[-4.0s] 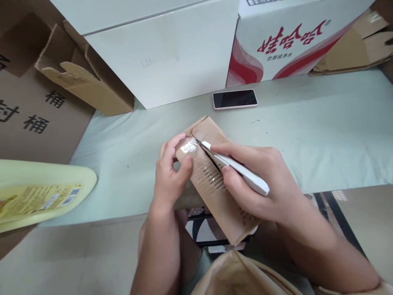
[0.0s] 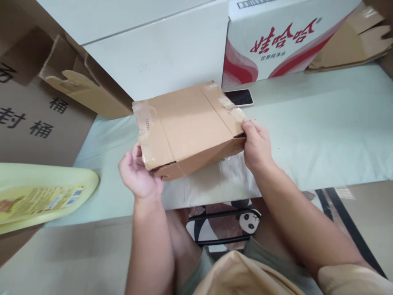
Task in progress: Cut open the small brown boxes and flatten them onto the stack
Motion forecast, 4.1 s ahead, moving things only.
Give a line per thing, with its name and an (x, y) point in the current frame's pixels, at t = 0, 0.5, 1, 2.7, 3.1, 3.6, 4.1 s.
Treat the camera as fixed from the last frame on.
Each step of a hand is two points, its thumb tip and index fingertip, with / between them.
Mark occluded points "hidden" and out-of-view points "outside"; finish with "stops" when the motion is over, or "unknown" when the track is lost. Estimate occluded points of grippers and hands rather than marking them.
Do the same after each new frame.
small brown cardboard box: (189, 129) (188, 156) (180, 152) (172, 49) outside (389, 2) (342, 43)
right hand: (240, 119)/(246, 134) (243, 124)/(250, 136) (244, 121)/(247, 132) (258, 116)/(242, 130) outside (349, 58)/(348, 58) (292, 72)/(293, 72)

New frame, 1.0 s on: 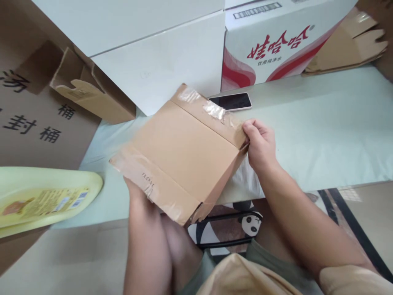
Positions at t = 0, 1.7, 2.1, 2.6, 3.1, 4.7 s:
small brown cardboard box: (181, 154) (174, 61) outside (381, 9) (337, 49) (337, 49)
small brown cardboard box: (93, 93) (93, 93) (93, 93) (93, 93) (93, 93) (115, 157)
right hand: (242, 124)/(245, 134) (254, 119)/(240, 133) outside (345, 61)/(344, 61) (289, 76)/(290, 75) (159, 174)/(165, 183)

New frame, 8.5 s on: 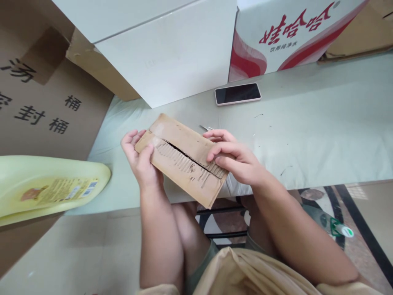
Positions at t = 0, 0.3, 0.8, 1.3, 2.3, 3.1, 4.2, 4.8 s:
small brown cardboard box: (183, 160) (186, 160) (197, 162) (208, 164) (205, 163) (206, 162) hidden (173, 166)
white utility knife: (208, 129) (223, 137) (225, 135) (207, 138) (204, 151) (214, 155) (219, 133) hidden
left hand: (153, 146)/(134, 134) (152, 147)/(135, 138) (163, 142)/(152, 135) (172, 135)/(170, 129) stops
right hand: (215, 159)/(209, 165) (227, 142)/(225, 136) (231, 139)/(232, 138) (231, 149)/(210, 143) (217, 161)/(197, 154) (225, 163)/(204, 157) (228, 143)/(218, 136) (222, 161)/(210, 127)

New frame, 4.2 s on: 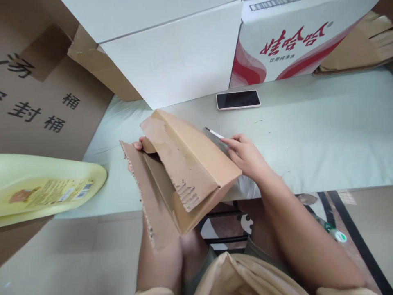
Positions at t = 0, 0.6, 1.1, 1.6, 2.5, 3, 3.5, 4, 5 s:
small brown cardboard box: hidden (176, 169) (199, 126) (200, 127) (199, 140) (196, 160) (175, 138) (189, 128) (173, 66)
right hand: (229, 147)/(219, 140) (227, 165)/(213, 130) (218, 159)/(221, 126) (217, 154)/(228, 122) (251, 129)/(243, 122) (257, 134)/(251, 125) (240, 132)/(242, 124) (233, 135)/(232, 135) (246, 128)/(244, 142)

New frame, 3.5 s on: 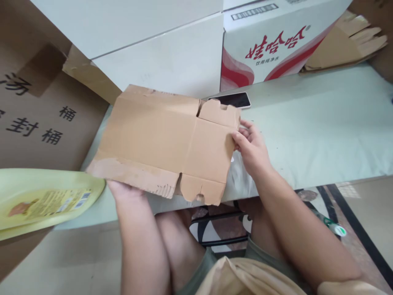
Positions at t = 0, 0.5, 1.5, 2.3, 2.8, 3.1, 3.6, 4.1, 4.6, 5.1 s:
small brown cardboard box: (169, 143) (181, 133) (158, 79) (276, 52) (331, 39) stops
small brown cardboard box: (91, 77) (91, 77) (91, 77) (91, 77) (91, 77) (91, 77) (91, 77) (93, 96) (96, 121) (149, 147)
left hand: (102, 145)/(116, 132) (137, 145)/(144, 138) (240, 280)/(247, 266) (249, 269)/(255, 237) (253, 249)/(249, 224) (238, 257)/(248, 229) (173, 246)/(201, 224) (143, 233)/(161, 216) (127, 289)/(148, 267) (239, 254)/(259, 252)
right hand: (230, 134)/(233, 126) (223, 137)/(223, 137) (233, 131)/(235, 143) unknown

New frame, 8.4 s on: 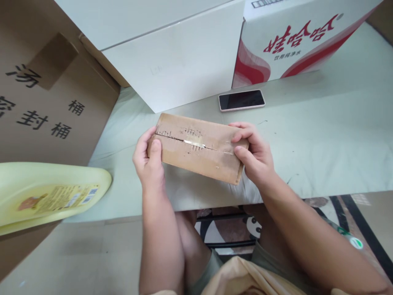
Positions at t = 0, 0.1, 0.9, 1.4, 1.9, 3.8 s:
small brown cardboard box: (198, 147) (198, 148) (198, 148) (188, 140) (171, 113) hidden
left hand: (158, 139)/(155, 129) (159, 139)/(155, 130) (160, 138)/(160, 132) (145, 138)/(145, 133) unknown
right hand: (233, 148)/(232, 145) (232, 149)/(232, 146) (232, 150)/(225, 152) (240, 134)/(237, 118) (233, 154)/(219, 121) (226, 144)/(216, 142)

